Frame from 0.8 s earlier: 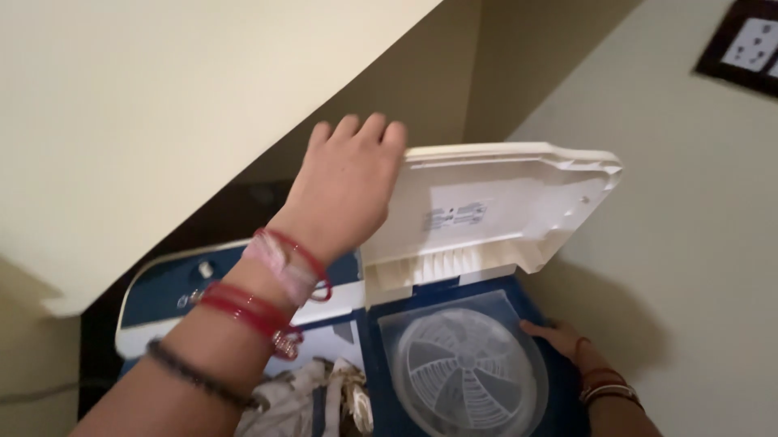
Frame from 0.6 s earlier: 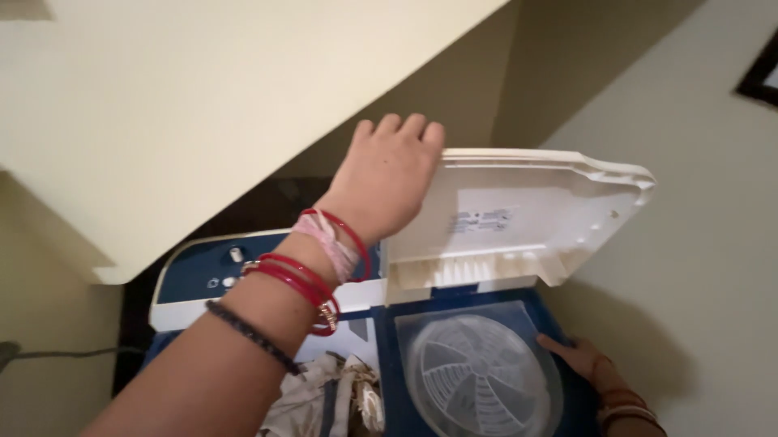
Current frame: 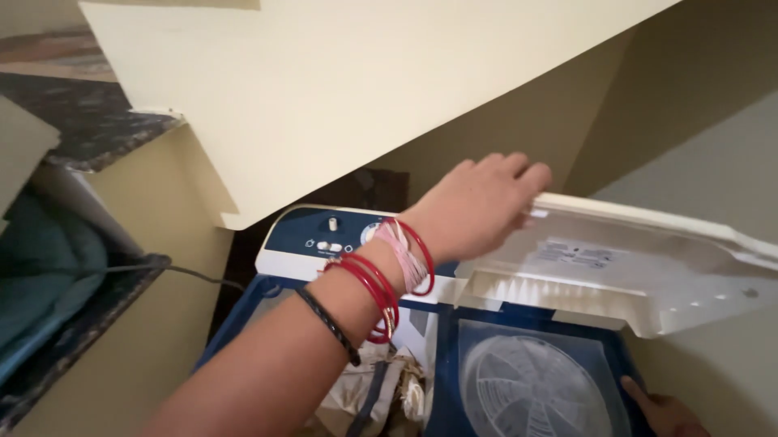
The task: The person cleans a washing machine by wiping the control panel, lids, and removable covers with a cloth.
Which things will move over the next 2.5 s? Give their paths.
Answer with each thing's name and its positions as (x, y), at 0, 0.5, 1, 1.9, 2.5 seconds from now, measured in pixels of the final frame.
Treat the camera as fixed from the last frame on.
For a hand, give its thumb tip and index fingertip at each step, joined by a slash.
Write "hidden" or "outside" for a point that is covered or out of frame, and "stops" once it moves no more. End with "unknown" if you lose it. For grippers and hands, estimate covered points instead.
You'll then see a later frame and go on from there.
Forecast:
white hinged washing machine lid: (602, 261) (608, 268) (567, 289) (545, 270) (570, 276)
purple cloth: hidden hidden (599, 304) (572, 282) (563, 277)
left hand: (524, 219)/(533, 185) (538, 236)/(530, 212) (506, 237)/(492, 182) outside (484, 246)/(501, 174)
right hand: (620, 379)/(639, 372) (695, 415)/outside (569, 262)/(601, 198) (549, 218)/(558, 181) (531, 222)/(549, 160)

